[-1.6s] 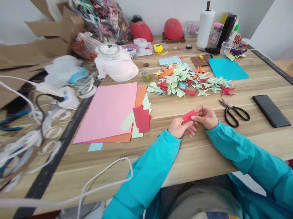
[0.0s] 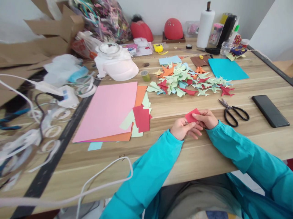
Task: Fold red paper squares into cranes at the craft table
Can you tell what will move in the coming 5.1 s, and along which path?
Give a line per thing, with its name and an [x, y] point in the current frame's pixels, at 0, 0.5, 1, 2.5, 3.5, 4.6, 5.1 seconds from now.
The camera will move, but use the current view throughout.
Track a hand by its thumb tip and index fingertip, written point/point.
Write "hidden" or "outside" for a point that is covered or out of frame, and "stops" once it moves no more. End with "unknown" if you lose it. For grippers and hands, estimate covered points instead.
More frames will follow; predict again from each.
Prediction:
small folded red paper: [192, 116] [193, 116] [192, 115] [193, 108] [191, 109] [194, 107] [193, 107]
left hand: [200, 123]/[200, 125] [200, 126]/[202, 125] [198, 125]/[198, 122] [195, 112]/[193, 117] [195, 113]/[193, 117] [190, 108]/[186, 117] [184, 105]/[185, 114]
right hand: [192, 115]/[194, 121] [195, 111]/[197, 120] [196, 109]/[200, 120] [195, 105]/[196, 118] [193, 106]/[197, 118] [194, 105]/[194, 115] [193, 106]/[195, 117]

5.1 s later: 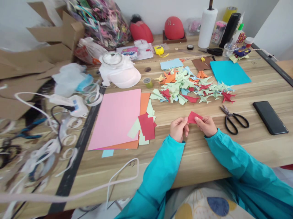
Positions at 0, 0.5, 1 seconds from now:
right hand: [195, 117]/[197, 126] [196, 118]/[196, 125] [192, 125]/[195, 121]

